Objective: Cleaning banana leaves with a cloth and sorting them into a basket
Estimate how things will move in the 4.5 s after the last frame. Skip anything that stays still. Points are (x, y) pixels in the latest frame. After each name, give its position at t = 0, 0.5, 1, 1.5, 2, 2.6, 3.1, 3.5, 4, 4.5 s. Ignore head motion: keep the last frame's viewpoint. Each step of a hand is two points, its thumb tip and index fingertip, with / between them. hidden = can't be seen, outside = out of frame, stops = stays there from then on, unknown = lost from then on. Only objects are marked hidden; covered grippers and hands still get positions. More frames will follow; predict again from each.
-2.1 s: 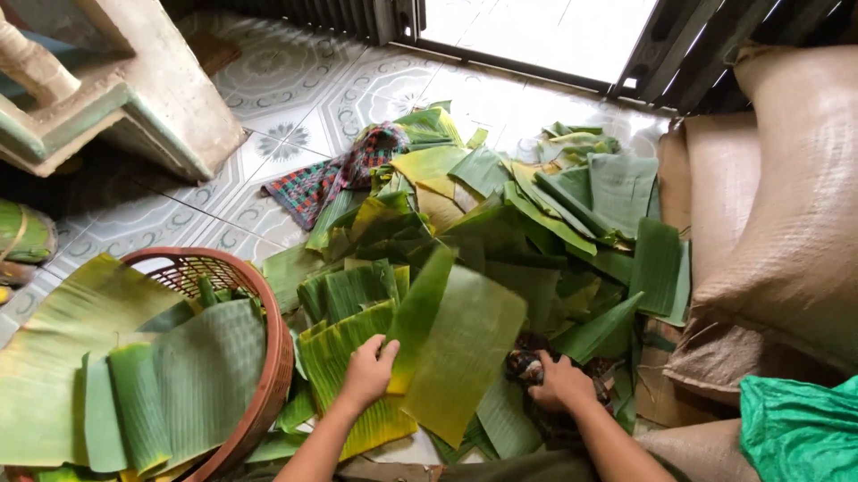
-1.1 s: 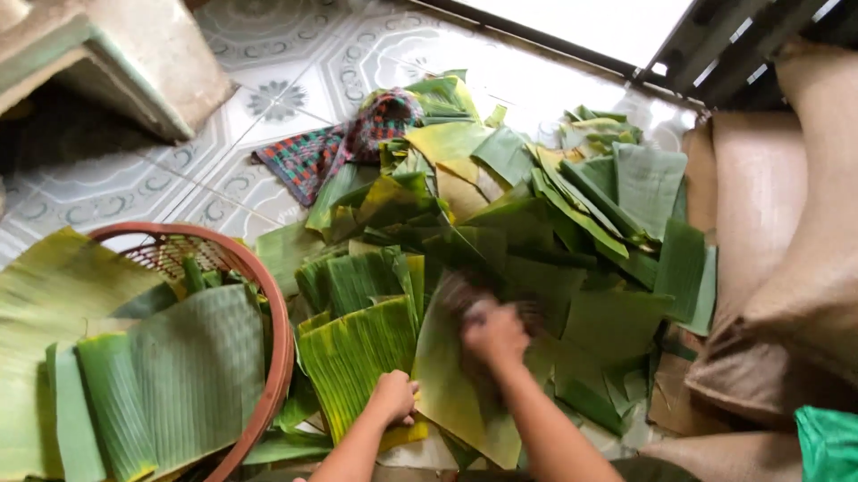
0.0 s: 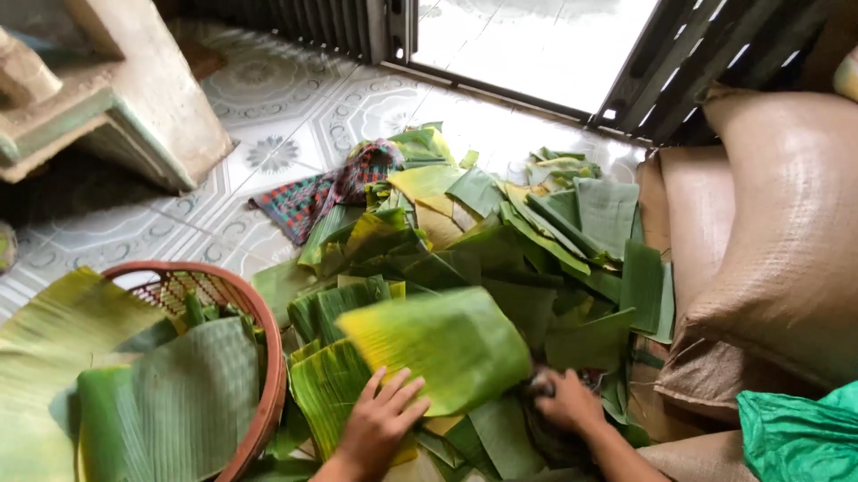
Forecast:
dark patterned wiping cloth: (550, 399) (464, 340) (478, 349) (483, 381) (537, 402) (526, 399) (525, 399) (530, 404) (564, 341) (413, 378)
yellow-green banana leaf with curled edge: (436, 348) (442, 389) (447, 396) (449, 391) (319, 406) (145, 425) stops
ribbed yellow-green banana leaf: (328, 388) (328, 388) (328, 388) (328, 388) (328, 388) (352, 392) (404, 351) (459, 381) (453, 366) (451, 359)
left hand: (412, 410)/(431, 402) (404, 447)/(404, 428) (400, 446)/(401, 435) (408, 438)/(393, 448) outside/(183, 475) (431, 409)/(398, 422) (415, 395)/(404, 408) (413, 424)/(399, 385) (399, 405)/(392, 417) (386, 450)/(397, 458)
right hand: (539, 401)/(542, 380) (472, 352)/(479, 342) (474, 341)/(491, 327) (489, 409)/(484, 398) (543, 430)/(538, 396) (534, 431)/(527, 395) (533, 425)/(525, 394) (528, 425)/(528, 395) (556, 347)/(577, 342) (399, 419)/(388, 389)

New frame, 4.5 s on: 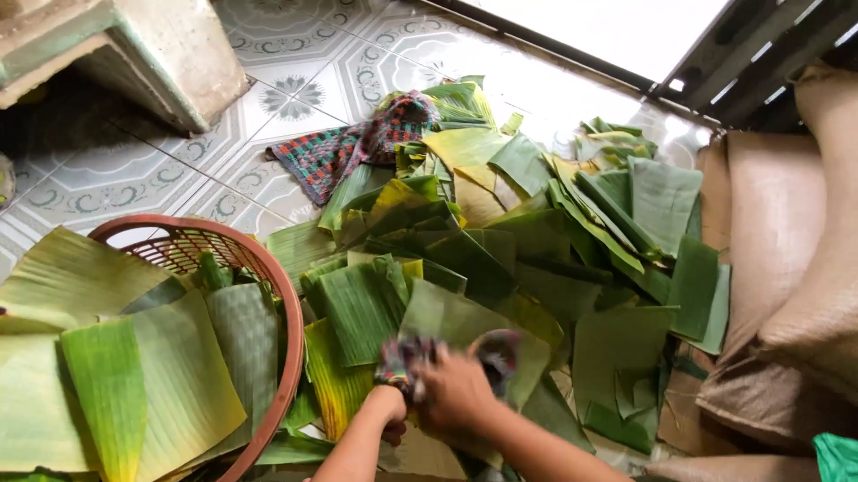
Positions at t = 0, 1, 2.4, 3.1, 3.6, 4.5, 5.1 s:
dark patterned wiping cloth: (436, 361) (559, 376) (487, 346) (510, 369) (542, 380) (534, 375) (545, 393)
ribbed yellow-green banana leaf: (466, 335) (460, 363) (467, 355) (482, 348) (232, 369) (87, 407) hidden
large yellow banana leaf: (47, 328) (47, 328) (47, 328) (47, 328) (47, 328) outside (174, 354)
left hand: (395, 420)/(405, 428) (394, 356)/(393, 368) (437, 417)/(432, 412) (449, 404)/(449, 399) (84, 461)/(116, 457) outside (201, 436)/(200, 413)
right hand: (417, 404)/(408, 369) (562, 404)/(560, 365) (495, 368)/(506, 357) (513, 405)/(505, 388) (341, 436)/(338, 458) (349, 425)/(338, 440) (329, 439)/(298, 447)

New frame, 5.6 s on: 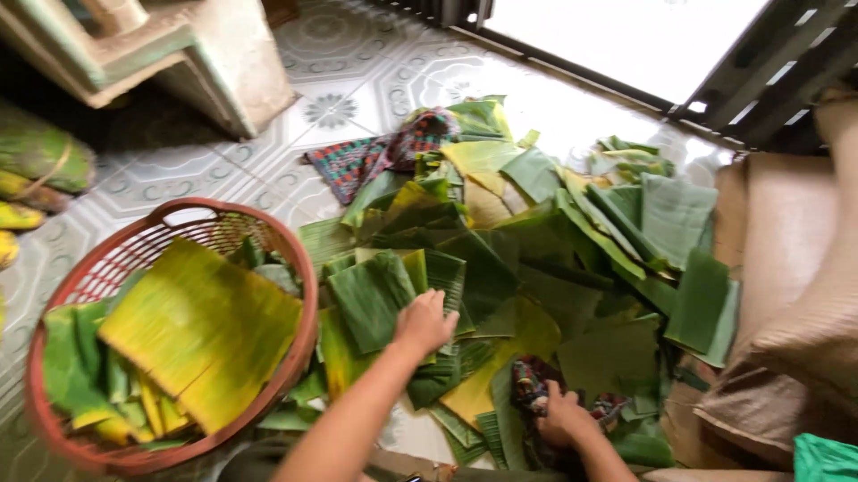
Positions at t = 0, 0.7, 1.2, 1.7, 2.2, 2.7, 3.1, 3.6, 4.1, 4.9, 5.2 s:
dark patterned wiping cloth: (543, 391) (539, 387) (544, 389) (548, 389) (679, 406) (460, 322) (547, 352) (517, 375) (558, 380) (436, 389) (474, 366)
long dark green banana leaf: (446, 284) (427, 272) (457, 331) (492, 340) (523, 324) (500, 364) (484, 375) (471, 371) (456, 334) (472, 356) (472, 358)
left hand: (454, 312)/(436, 296) (411, 283)/(418, 292) (414, 388)/(421, 343) (446, 334)/(452, 344) (414, 348)/(413, 360) (407, 397)/(399, 401) (410, 396)/(405, 405) (406, 372)/(395, 383) (469, 380)/(461, 379) (402, 409)/(399, 401) (420, 390)/(401, 391)
right hand: (534, 414)/(552, 384) (536, 409)/(546, 379) (535, 409)/(546, 376) (537, 410)/(548, 375) (694, 383)/(725, 389) (456, 356)/(469, 327) (541, 377)/(538, 369) (523, 390)/(519, 355) (561, 375)/(570, 349) (444, 397)/(454, 383) (476, 405)/(470, 386)

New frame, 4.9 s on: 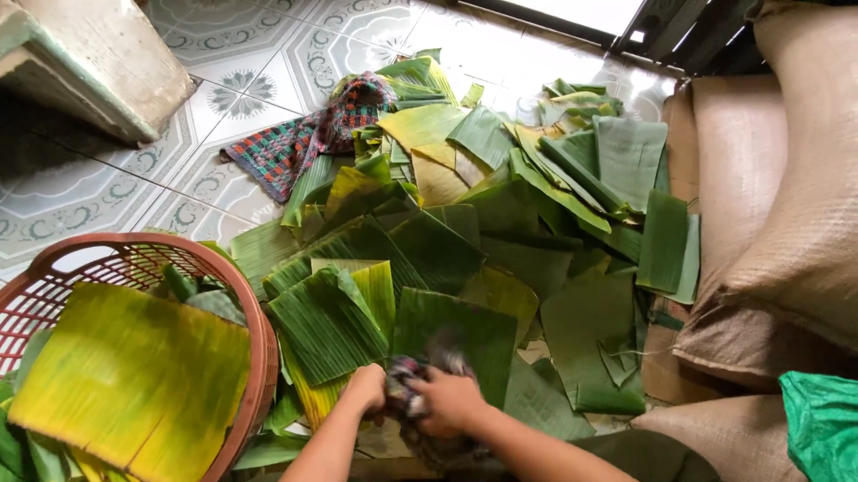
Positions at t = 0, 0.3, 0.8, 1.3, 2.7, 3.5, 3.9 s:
dark patterned wiping cloth: (422, 388) (457, 356) (535, 359) (441, 375) (651, 334) (622, 322) (614, 320)
long dark green banana leaf: (453, 345) (452, 346) (418, 309) (451, 339) (133, 366) (136, 379) (136, 379)
small yellow banana leaf: hidden hidden hidden hidden hidden (457, 288) (361, 242)
left hand: (390, 414)/(385, 406) (405, 391)/(386, 395) (392, 351)/(407, 343) (431, 423)/(427, 420) (168, 428)/(164, 415) (383, 294)/(388, 306) (380, 322)/(375, 330)
right hand: (432, 394)/(440, 377) (466, 396)/(456, 378) (514, 404)/(537, 339) (458, 393)/(448, 371) (672, 329)/(672, 319) (635, 314)/(631, 311) (628, 314)/(623, 311)

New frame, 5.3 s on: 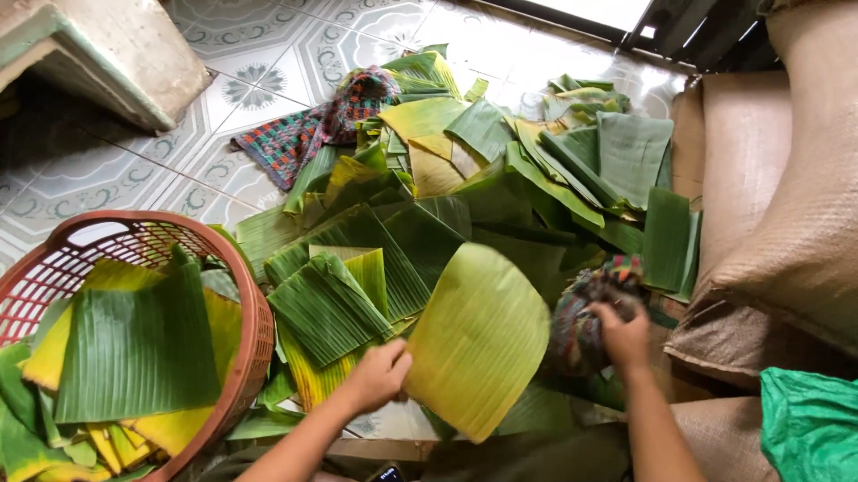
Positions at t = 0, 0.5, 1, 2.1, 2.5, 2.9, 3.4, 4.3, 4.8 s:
dark patterned wiping cloth: (593, 311) (464, 318) (531, 328) (536, 290) (622, 288) (501, 317) (544, 346) stops
small yellow banana leaf: (479, 341) (451, 366) (460, 328) (430, 337) (481, 334) (461, 348) (435, 351) (116, 354) (116, 354)
left hand: (409, 359)/(409, 378) (391, 366)/(393, 372) (406, 325)/(400, 333) (374, 340)/(384, 328) (422, 383)/(428, 389) (409, 384)/(418, 371) (360, 372)/(355, 355) (437, 279)/(392, 276) (391, 285)/(400, 299)
right hand: (593, 306)/(607, 298) (467, 316)/(475, 304) (531, 335)/(529, 305) (540, 289)/(546, 271) (614, 296)/(664, 286) (497, 299)/(520, 281) (541, 361)/(544, 321) (528, 374)/(538, 333) (527, 368)/(538, 332)

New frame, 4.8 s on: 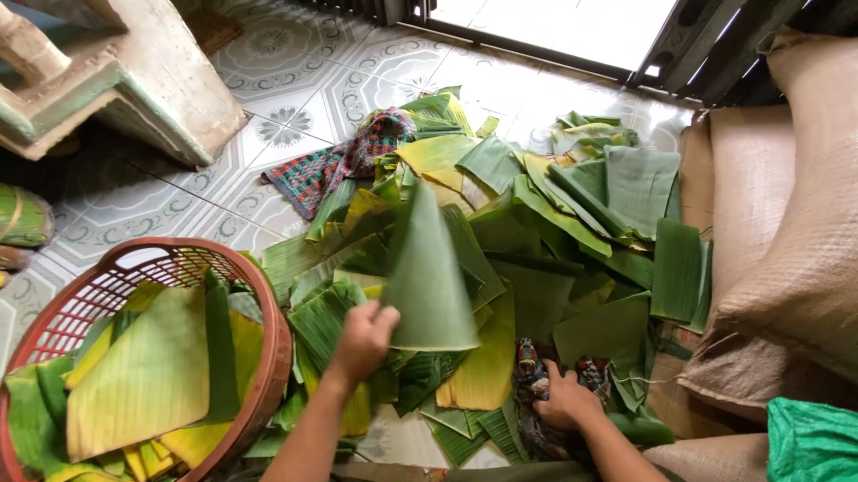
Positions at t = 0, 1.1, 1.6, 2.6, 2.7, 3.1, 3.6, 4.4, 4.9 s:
dark patterned wiping cloth: (547, 382) (428, 383) (520, 368) (443, 383) (448, 393) (501, 382) (543, 386) (541, 389) (556, 391)
square green banana leaf: (429, 274) (474, 342) (460, 357) (465, 349) (464, 356) (456, 361) (354, 356) (129, 345) (129, 345)
olive green banana leaf: (476, 261) (476, 261) (476, 261) (476, 261) (476, 261) (476, 261) (476, 261) (451, 255) (455, 373)
left hand: (396, 311)/(404, 325) (389, 382)/(392, 395) (400, 375)/(389, 393) (414, 429)/(414, 433) (414, 430)/(414, 435) (401, 413)/(407, 419) unknown
right hand: (534, 399)/(545, 362) (431, 406)/(404, 379) (515, 373)/(520, 344) (453, 391)/(456, 380) (454, 402)/(459, 393) (500, 410)/(501, 378) (533, 409)/(538, 363) (528, 406)/(537, 362) (541, 394)/(540, 360)

